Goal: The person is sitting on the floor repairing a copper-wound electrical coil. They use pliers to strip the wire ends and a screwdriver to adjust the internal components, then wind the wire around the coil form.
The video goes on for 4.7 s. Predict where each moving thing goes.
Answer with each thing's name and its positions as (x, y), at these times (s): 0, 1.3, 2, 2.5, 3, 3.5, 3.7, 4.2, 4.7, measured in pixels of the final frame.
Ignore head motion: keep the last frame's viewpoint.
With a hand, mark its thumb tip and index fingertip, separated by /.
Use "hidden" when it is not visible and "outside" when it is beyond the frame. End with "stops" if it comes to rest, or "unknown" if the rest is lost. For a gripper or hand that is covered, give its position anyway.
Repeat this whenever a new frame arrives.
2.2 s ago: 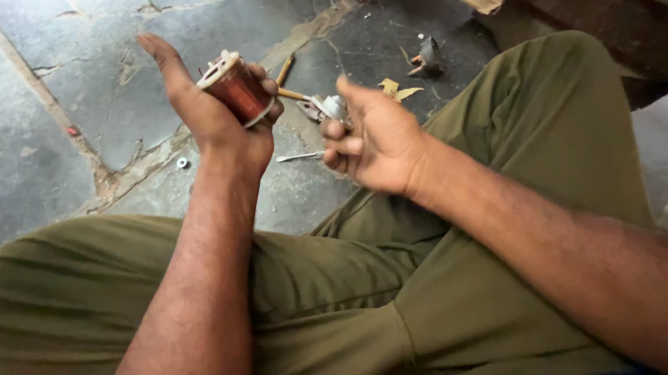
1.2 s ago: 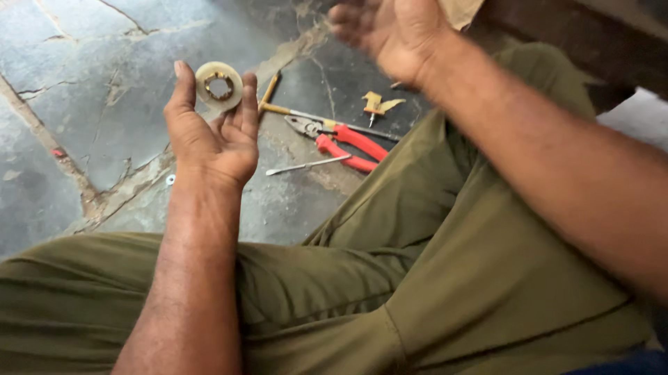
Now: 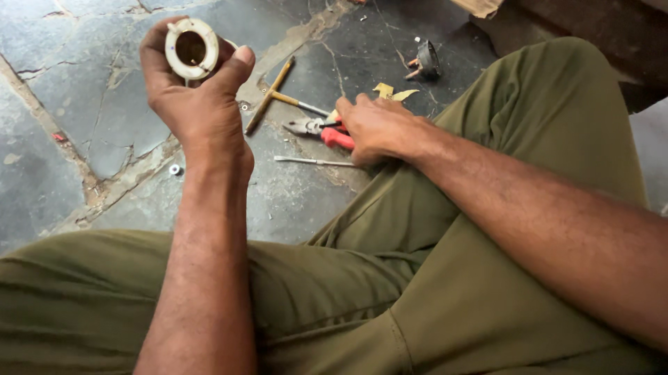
copper-wound coil on white spool: (193, 54) (190, 80) (235, 83) (238, 90) (227, 96) (198, 67) (199, 67) (148, 27) (186, 68)
red-handled pliers: (332, 133) (279, 102) (366, 51) (364, 28) (328, 52) (325, 81) (335, 74) (310, 100) (302, 133)
left hand: (250, 56)/(186, 22) (151, 81)/(201, 40) (193, 86)/(251, 64) (196, 89)/(247, 70) (189, 103)/(236, 82) (210, 39)/(179, 55) (235, 52)/(176, 53) (200, 43)/(167, 19) (217, 100)/(200, 55)
right hand: (359, 151)/(348, 114) (294, 129)/(270, 55) (300, 91)/(340, 11) (303, 70)/outside (301, 104)/outside (307, 91)/(299, 48) (311, 65)/(302, 49) (290, 112)/(271, 86) (293, 156)/(286, 154)

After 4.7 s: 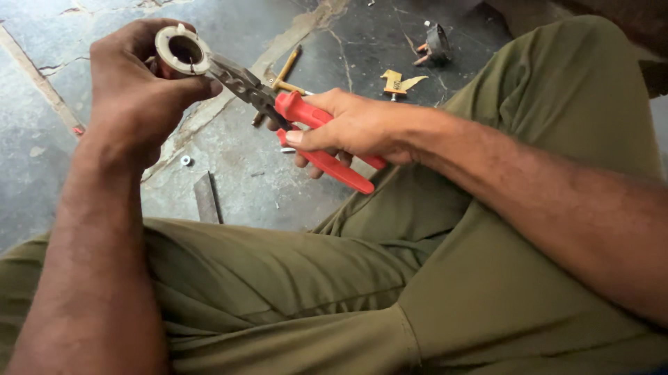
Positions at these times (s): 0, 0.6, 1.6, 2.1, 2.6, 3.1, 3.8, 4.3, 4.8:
copper-wound coil on white spool: (179, 55) (188, 61) (182, 45) (217, 49) (265, 101) (268, 109) (221, 26) (268, 42) (260, 37)
red-handled pliers: (292, 115) (301, 118) (306, 95) (337, 122) stops
left hand: (213, 87)/(193, 41) (219, 89)/(203, 39) (186, 47)/(197, 34) (205, 40)/(238, 47) (268, 86)/(280, 110) (275, 101)/(282, 128) (187, 15)/(242, 17) (236, 27)/(273, 36) (261, 30)/(269, 20)
right hand: (291, 142)/(286, 141) (287, 143)/(294, 147) (306, 94)/(289, 116) (305, 93)/(308, 46) (292, 97)/(284, 78) (294, 110)/(289, 97) (306, 9)/(298, 15) (301, 21)/(285, 30) (308, 28)/(287, 29)

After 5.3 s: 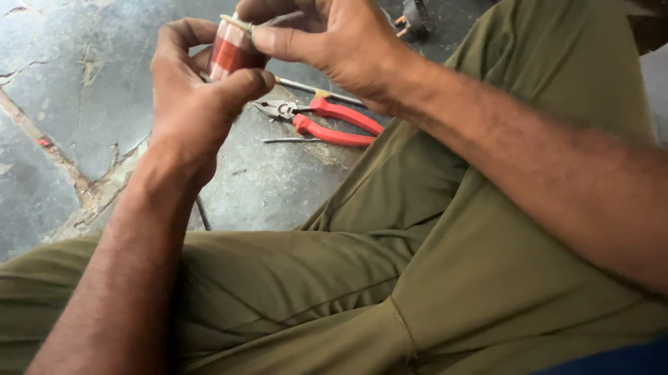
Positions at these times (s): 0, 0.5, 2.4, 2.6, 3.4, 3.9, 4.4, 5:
copper-wound coil on white spool: (236, 52) (235, 58) (204, 47) (221, 46) (227, 41) (228, 65) (271, 86) (147, 51)
left hand: (265, 74)/(216, 25) (269, 78)/(230, 24) (206, 33)/(221, 36) (205, 28)/(235, 34) (242, 47)/(239, 23) (247, 69)/(224, 38) (273, 122)/(281, 64) (186, 62)/(133, 38)
right hand: (264, 39)/(250, 18) (265, 56)/(265, 35) (284, 13)/outside (278, 46)/outside (276, 59)/(302, 52) (264, 60)/(297, 63) unknown

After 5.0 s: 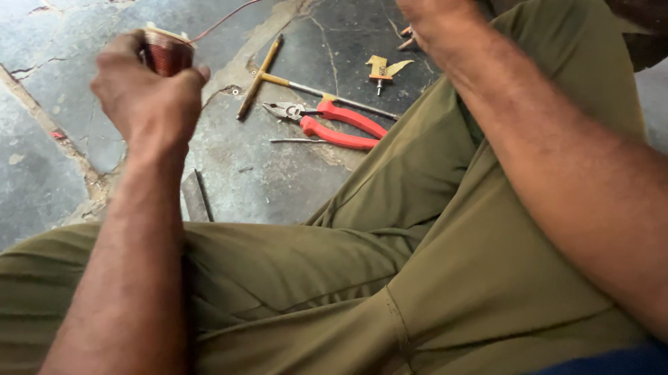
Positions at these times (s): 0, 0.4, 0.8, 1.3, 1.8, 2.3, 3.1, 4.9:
copper-wound coil on white spool: (167, 54) (245, 126) (151, 64) (239, 66) (184, 67) (152, 78) (238, 77) (217, 61)
left hand: (204, 66)/(154, 42) (243, 152)/(250, 110) (185, 77)/(163, 47) (243, 61)/(251, 71) (201, 60)/(199, 62) (152, 52)/(151, 67) (269, 91)/(255, 83) (252, 63)/(237, 57)
right hand: (333, 31)/(345, 31) (328, 20)/(339, 20) (325, 13)/(335, 12) (287, 36)/(290, 1) (380, 96)/(367, 71) (357, 89)/(365, 92) (275, 77)/(269, 42) (287, 26)/outside

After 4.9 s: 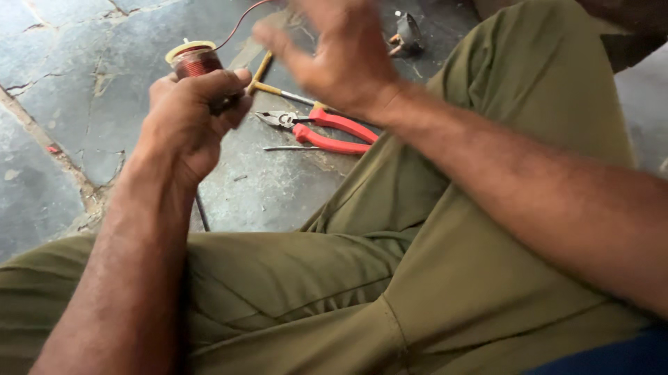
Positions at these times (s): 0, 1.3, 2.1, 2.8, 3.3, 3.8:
copper-wound coil on white spool: (204, 75) (247, 84) (215, 97) (221, 101) (232, 96) (234, 85)
left hand: (238, 76)/(224, 70) (219, 49)/(265, 62) (169, 52)/(218, 70) (173, 68)/(234, 71) (189, 54)/(240, 70) (271, 93)/(235, 70)
right hand: (270, 40)/(278, 12) (285, 68)/(280, 54) (227, 97)/(232, 62) (226, 93)/(233, 79) (240, 82)/(254, 74) (278, 96)/(269, 67)

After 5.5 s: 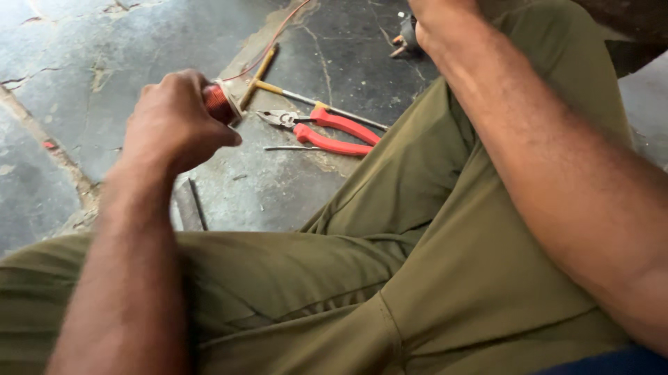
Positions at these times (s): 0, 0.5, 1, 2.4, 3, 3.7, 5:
copper-wound coil on white spool: (217, 103) (153, 66) (204, 77) (254, 93) (249, 102) (206, 88) (159, 70)
red-handled pliers: (314, 126) (314, 126) (314, 126) (314, 126) (314, 126) (295, 119) (260, 112)
left hand: (235, 137)/(207, 100) (207, 102)/(176, 65) (230, 68)/(235, 76) (236, 37)/(264, 94) (210, 43)/(256, 102) (217, 67)/(223, 84) (202, 84)/(166, 51)

